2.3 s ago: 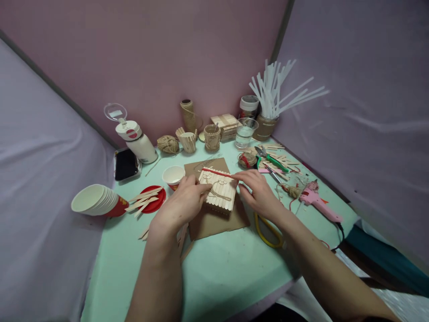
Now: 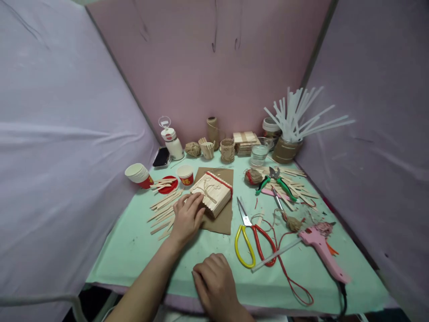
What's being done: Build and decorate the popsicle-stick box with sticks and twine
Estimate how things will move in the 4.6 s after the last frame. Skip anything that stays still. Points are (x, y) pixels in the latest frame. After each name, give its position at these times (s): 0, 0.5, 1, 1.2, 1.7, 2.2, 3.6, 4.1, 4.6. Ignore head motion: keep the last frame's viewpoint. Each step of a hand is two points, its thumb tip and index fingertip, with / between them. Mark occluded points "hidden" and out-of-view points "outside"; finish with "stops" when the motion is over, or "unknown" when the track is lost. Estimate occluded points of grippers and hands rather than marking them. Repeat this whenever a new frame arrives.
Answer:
popsicle-stick box with red trim: (212, 194) (212, 194) (212, 189) (208, 188) (210, 191) (202, 188) hidden (152, 177) (166, 178)
left hand: (202, 209)/(205, 196) (189, 186)/(187, 182) (189, 185)/(196, 184) (186, 186)/(190, 185) (194, 193)/(195, 180) (186, 188)/(195, 184) unknown
right hand: (197, 271)/(196, 277) (219, 222)/(225, 208) (215, 206)/(229, 191) (222, 198)/(231, 186) (226, 195)/(230, 185) (230, 203)/(237, 189) unknown

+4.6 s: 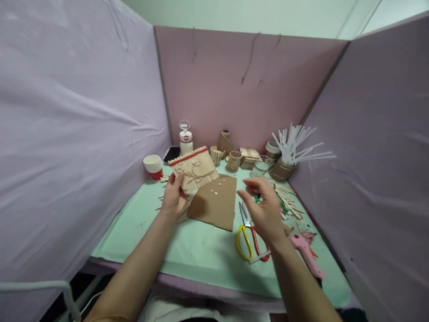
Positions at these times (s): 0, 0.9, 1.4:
popsicle-stick box with red trim: (194, 169) (215, 181) (219, 188)
left hand: (183, 171)/(180, 165) (208, 183)/(201, 173) (213, 196)/(210, 177)
right hand: (244, 188)/(247, 182) (351, 179)/(351, 187) (379, 265)/(388, 277)

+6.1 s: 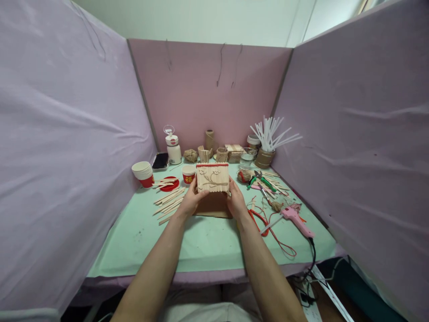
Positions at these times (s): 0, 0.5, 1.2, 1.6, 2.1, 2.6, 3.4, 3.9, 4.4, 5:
popsicle-stick box with red trim: (212, 178) (203, 172) (182, 165) (175, 164) (206, 174) (221, 196) (217, 198) (214, 195) (218, 194) (218, 192)
red and tan twine ball: (244, 176) (244, 176) (244, 176) (244, 176) (244, 176) (244, 176) (243, 175) (239, 173) (253, 183) (209, 241)
left hand: (209, 189)/(203, 172) (197, 182)/(196, 174) (179, 178)/(178, 172) (172, 178)/(173, 174) (203, 188)/(196, 174) (204, 185)/(212, 185) (210, 192)/(206, 183) (208, 195)/(203, 181) (209, 204)/(202, 177) (208, 239)/(206, 225)
right hand: (231, 180)/(226, 173) (221, 181)/(217, 175) (232, 172)/(230, 174) (218, 183)/(216, 182) (234, 162)/(223, 170) (232, 184)/(229, 187) (238, 182)/(243, 167) (237, 171)/(237, 171) (257, 186)/(257, 178) (214, 249)/(211, 232)

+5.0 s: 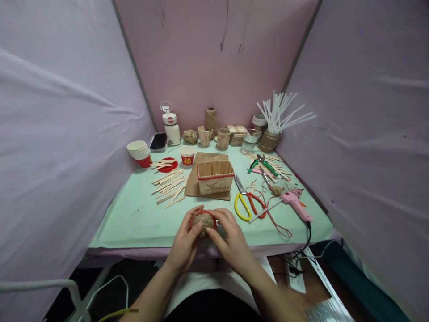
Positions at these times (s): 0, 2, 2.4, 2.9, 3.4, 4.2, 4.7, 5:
red and tan twine ball: (203, 222) hidden (210, 144) (206, 146) stops
small jute twine ball: (276, 190) (274, 184) (282, 158) (301, 123) (279, 157) (258, 187) stops
right hand: (208, 229)/(205, 213) (274, 191)/(276, 187) (277, 161)/(276, 158) (301, 120)/(300, 116) (274, 154)/(274, 153) (223, 200)/(222, 203) (233, 191)/(231, 194) (233, 191)/(232, 194)

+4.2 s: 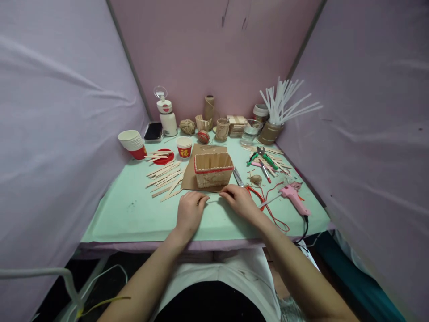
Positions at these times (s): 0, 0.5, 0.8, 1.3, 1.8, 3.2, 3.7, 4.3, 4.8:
popsicle-stick box with red trim: (213, 170) (213, 170) (213, 170) (213, 170) (213, 170) (213, 162) (211, 157) stops
left hand: (208, 198)/(208, 201) (200, 191)/(201, 194) (197, 190)/(200, 192) (196, 189)/(199, 189) (195, 187)/(198, 188) (199, 177)/(194, 180) (198, 174)/(193, 175) stops
right hand: (221, 194)/(220, 197) (231, 184)/(230, 188) (231, 184)/(230, 188) (232, 182)/(229, 182) (232, 181)/(229, 183) (230, 172)/(230, 173) stops

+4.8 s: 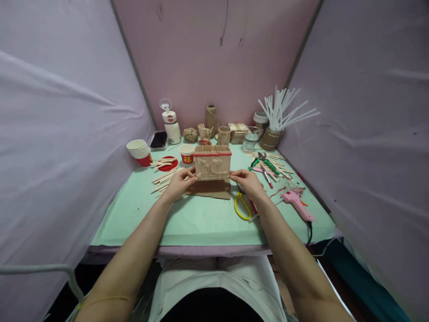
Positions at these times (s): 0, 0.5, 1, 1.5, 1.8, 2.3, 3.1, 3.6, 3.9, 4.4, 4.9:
small jute twine ball: (259, 186) (259, 186) (259, 186) (259, 186) (259, 186) (259, 186) (259, 181) (255, 172) (250, 159) (240, 155) (240, 155)
left hand: (199, 177)/(193, 179) (199, 173)/(194, 176) (199, 175)/(194, 175) (202, 182)/(198, 175) (197, 184)/(198, 177) (229, 199)/(231, 186) (231, 200)/(234, 203) (241, 219)/(240, 225) (241, 205)/(239, 209) (231, 218)/(235, 225) (213, 211)/(218, 215)
right hand: (229, 176)/(232, 176) (230, 173)/(233, 173) (230, 175)/(232, 174) (230, 180)/(231, 180) (230, 182)/(230, 182) (237, 193)/(235, 194) (258, 182)/(252, 177) (253, 160)/(255, 166) (250, 139)/(252, 142) (256, 135)/(256, 137) (230, 211)/(220, 203)

